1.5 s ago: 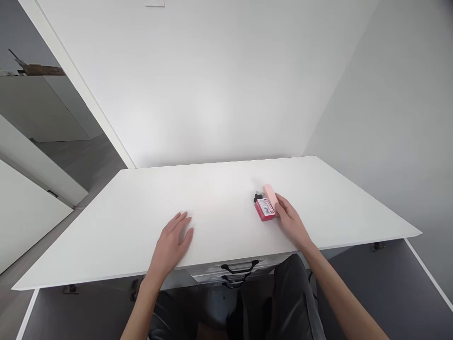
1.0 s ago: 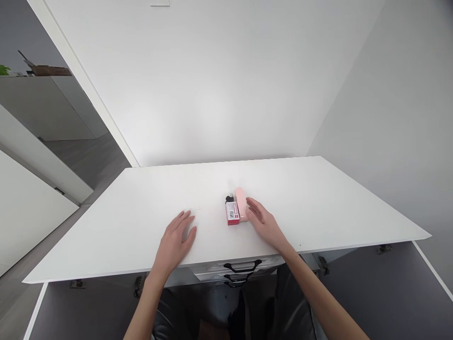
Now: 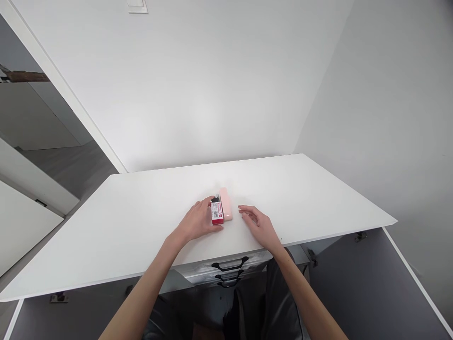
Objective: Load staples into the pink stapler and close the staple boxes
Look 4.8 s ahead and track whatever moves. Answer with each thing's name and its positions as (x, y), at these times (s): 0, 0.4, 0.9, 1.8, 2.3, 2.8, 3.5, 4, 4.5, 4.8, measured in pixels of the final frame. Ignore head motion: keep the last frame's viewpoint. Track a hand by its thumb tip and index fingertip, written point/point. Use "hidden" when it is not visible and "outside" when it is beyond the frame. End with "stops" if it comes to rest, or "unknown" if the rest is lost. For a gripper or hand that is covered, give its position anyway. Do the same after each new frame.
red and white staple box: (217, 211) (205, 209) (138, 203) (135, 215) (134, 222) (132, 223) (127, 224) stops
red and white staple box: hidden hidden (144, 202) (141, 211) (140, 216) (138, 216) stops
black binder clips: (215, 199) (215, 199) (215, 199) (215, 199) (215, 199) (215, 199) (215, 203) (180, 195) (164, 197) (152, 199)
left hand: (221, 228)/(216, 199) (211, 221)/(204, 198) (156, 206)/(138, 194) unknown

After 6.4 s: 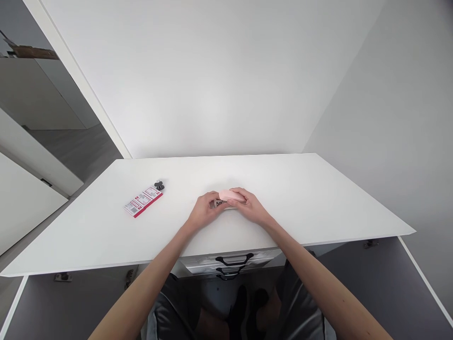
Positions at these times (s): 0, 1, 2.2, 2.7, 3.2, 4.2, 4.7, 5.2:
pink stapler: (228, 197) (232, 199) (231, 203) (234, 207) (234, 206) (231, 207) (228, 200) (189, 186)
left hand: (230, 203)/(227, 204) (231, 207)/(231, 207) (232, 209)/(231, 212) (233, 207)/(233, 213) (231, 204)/(233, 208) (184, 194)/(181, 195) (187, 196)/(182, 196) (186, 197)/(183, 198)
right hand: (230, 200)/(228, 194) (233, 199)/(228, 194) (234, 203)/(227, 197) (238, 201)/(229, 197) (238, 200)/(230, 194) (234, 204)/(229, 198) (230, 201)/(228, 193) (193, 195)/(193, 175)

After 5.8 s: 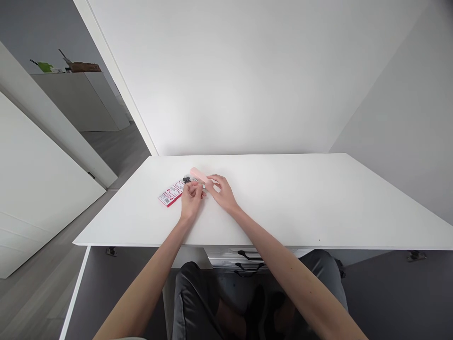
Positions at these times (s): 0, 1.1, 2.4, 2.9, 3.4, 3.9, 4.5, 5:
red and white staple box: (179, 187) (181, 186) (233, 213) (235, 214) (238, 220) stops
strip of metal staples: (204, 190) (256, 206) (251, 218) (253, 219) (253, 209) (233, 216) hidden hidden
left hand: (203, 186)/(198, 185) (187, 190)/(175, 178) (238, 220)/(232, 201) (242, 220)/(235, 202) (236, 218)/(229, 204) (227, 214)/(225, 204) (227, 212)/(226, 205) (229, 215)/(228, 207)
right hand: (207, 185)/(206, 178) (258, 209)/(256, 207) (256, 220)/(249, 217) (255, 221)/(249, 219) (257, 212)/(253, 210) (236, 219)/(233, 216) (241, 225)/(237, 214) (245, 225)/(241, 214)

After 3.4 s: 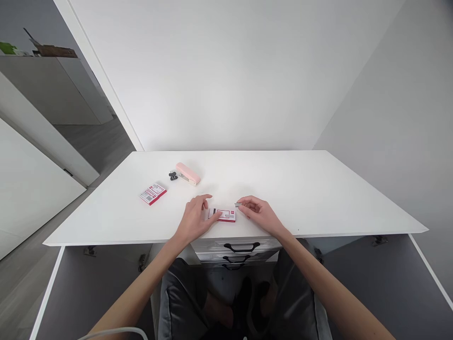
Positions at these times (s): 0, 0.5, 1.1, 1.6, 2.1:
strip of metal staples: (237, 204) (218, 211) hidden hidden hidden
left hand: (221, 212)/(214, 199) (212, 209)/(210, 200) (212, 207)/(211, 201) (214, 210)/(214, 203) (225, 222)/(222, 209)
right hand: (240, 207)/(237, 205) (220, 213)/(218, 211) (225, 220)/(222, 209) (229, 219)/(226, 209) (228, 221)/(225, 210)

